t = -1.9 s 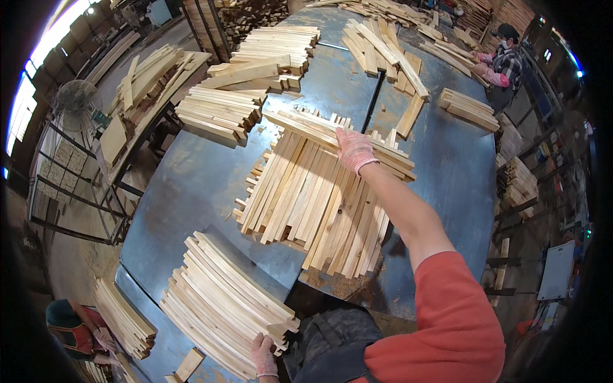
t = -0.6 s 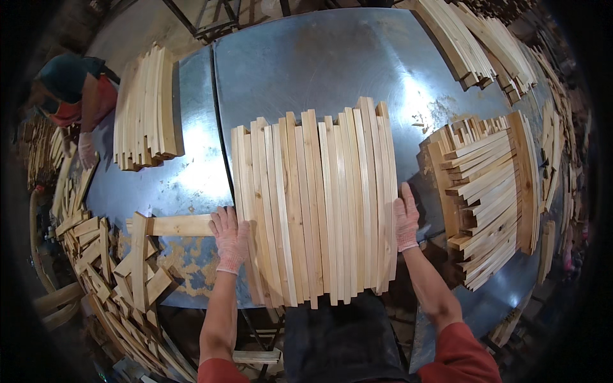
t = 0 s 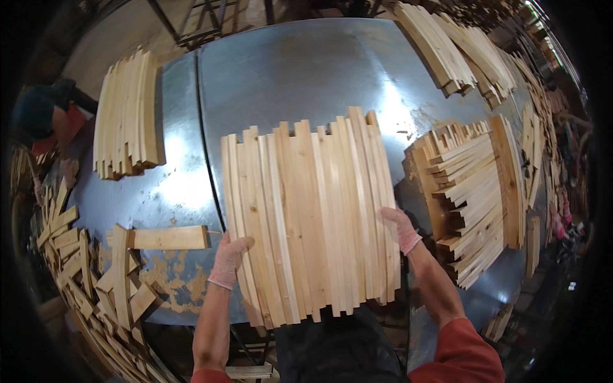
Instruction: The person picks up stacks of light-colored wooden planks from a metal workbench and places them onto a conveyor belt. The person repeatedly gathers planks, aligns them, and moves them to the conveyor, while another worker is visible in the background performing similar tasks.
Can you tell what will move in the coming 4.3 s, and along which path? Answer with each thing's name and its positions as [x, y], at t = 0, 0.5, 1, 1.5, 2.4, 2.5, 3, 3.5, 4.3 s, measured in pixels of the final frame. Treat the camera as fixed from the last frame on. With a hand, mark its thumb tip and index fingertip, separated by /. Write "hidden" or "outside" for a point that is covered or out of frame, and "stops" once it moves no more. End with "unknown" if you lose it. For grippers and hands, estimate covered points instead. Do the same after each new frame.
row of light wooden planks: [311, 218] [317, 265] [238, 382] outside outside outside outside outside outside
left hand: [247, 239]/[245, 226] [263, 313]/[254, 292] outside outside outside outside outside outside outside
right hand: [384, 211]/[373, 207] [401, 225]/[390, 227] [280, 358]/[247, 330] outside outside outside outside outside outside

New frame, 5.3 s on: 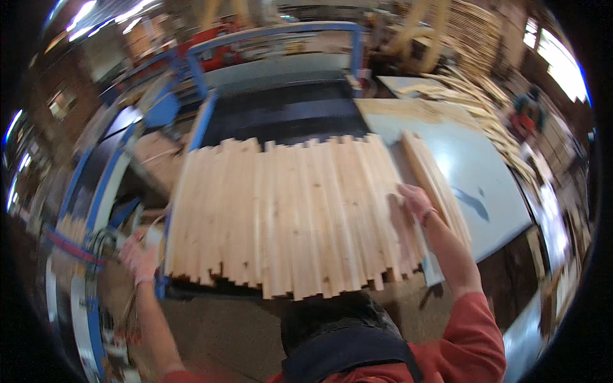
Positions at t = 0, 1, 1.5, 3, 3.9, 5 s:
row of light wooden planks: [335, 215] [317, 107] [317, 107] [317, 107] [317, 107] hidden
single narrow wooden plank: hidden [374, 131] [374, 131] [393, 215] [396, 185] hidden
left hand: [152, 248]/[132, 239] [289, 328]/[293, 333] [291, 303]/[294, 310] [424, 232]/[414, 218] [431, 224]/[427, 223] [320, 352]/[316, 346]
right hand: [395, 185]/[393, 186] [399, 253]/[404, 240] [386, 216]/[396, 207] [442, 271]/[435, 270] [456, 236]/[456, 229] outside

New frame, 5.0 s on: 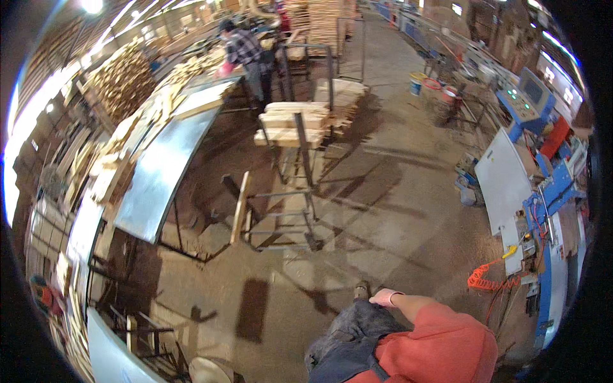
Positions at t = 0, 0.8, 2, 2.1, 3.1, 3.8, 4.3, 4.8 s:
left hand: [306, 363]/[308, 366] [332, 232]/[331, 233] [368, 136]/[367, 137] [370, 136]/[369, 137] [375, 94]/[375, 96] [366, 92]/[368, 93] [360, 101]/[360, 104] [362, 97]/[362, 102]
right hand: [370, 301]/[377, 300] [410, 211]/[408, 213] [420, 118]/[422, 118] [413, 111]/[416, 112] [406, 83]/[407, 84] [363, 71]/[364, 74] [349, 82]/[350, 83] [347, 82]/[347, 85]

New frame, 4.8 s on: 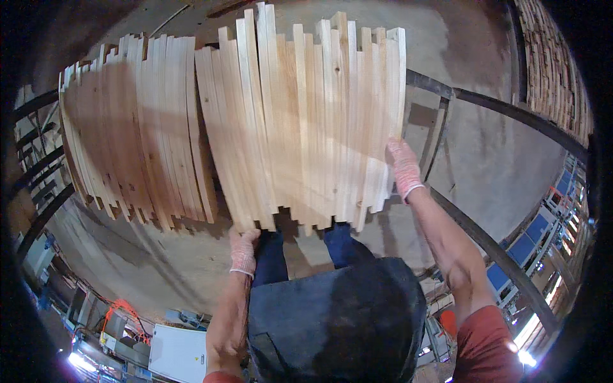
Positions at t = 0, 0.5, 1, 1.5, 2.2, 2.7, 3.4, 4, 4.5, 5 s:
row of uneven pale wooden planks: [305, 124] [303, 125] [307, 116] [311, 122] [278, 122] outside hidden hidden hidden hidden
left hand: [255, 229]/[243, 221] [234, 150]/[223, 155] [230, 148]/[229, 148] [236, 156]/[236, 148] [197, 216]/[190, 180] outside/[153, 382] outside [102, 369]/[102, 365] unknown
right hand: [388, 144]/[386, 141] [395, 121]/[387, 118] [388, 119]/[378, 120] [393, 138]/[386, 136] [419, 158]/[420, 154] outside/[270, 379] unknown

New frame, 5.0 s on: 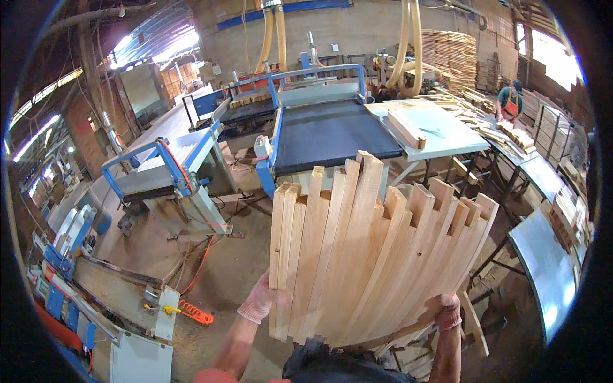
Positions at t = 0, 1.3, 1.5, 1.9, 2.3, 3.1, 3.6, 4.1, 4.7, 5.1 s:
small bundle of wooden planks: [406, 128] [406, 128] [406, 128] [406, 128] [406, 128] [397, 125] [356, 126] [360, 125] hidden hidden
row of uneven pale wooden planks: [372, 259] [334, 139] [329, 140] [313, 139] [319, 134] [325, 128] [325, 128] [325, 128] hidden hidden
left hand: [290, 299]/[289, 270] [303, 143]/[304, 152] [299, 138]/[300, 149] [305, 136]/[300, 140] [328, 145]/[330, 148] [388, 156]/[391, 162] [386, 172]/[388, 176] [401, 182]/[403, 188] [469, 194]/[466, 200] [484, 186]/[480, 191]
right hand: [438, 304]/[433, 299] [366, 138]/[365, 141] [363, 140]/[362, 143] [338, 132]/[336, 139] [343, 134]/[346, 140] [396, 132]/[403, 124] [352, 132]/[356, 132] [420, 219]/[422, 219] [457, 257]/[456, 260] [480, 242]/[479, 244]

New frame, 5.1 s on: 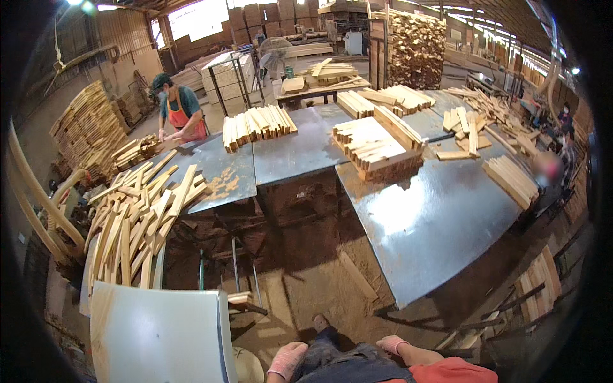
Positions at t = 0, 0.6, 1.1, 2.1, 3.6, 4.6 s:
row of tan wooden planks: [262, 124] [262, 124] [262, 124] [272, 125] [271, 128] [294, 147]
wide yellowish wooden board: [259, 119] [259, 119] [259, 119] [259, 119] [267, 117] [292, 144]
left hand: [308, 344]/[308, 344] [321, 235]/[320, 239] [296, 179]/[295, 185] [255, 139]/[247, 144] [256, 131]/[244, 134] [277, 165]/[261, 166]
right hand: [378, 345]/[382, 348] [357, 257]/[357, 259] [326, 178]/[327, 182] [314, 131]/[312, 132] [292, 119]/[299, 121] [324, 155]/[333, 158]

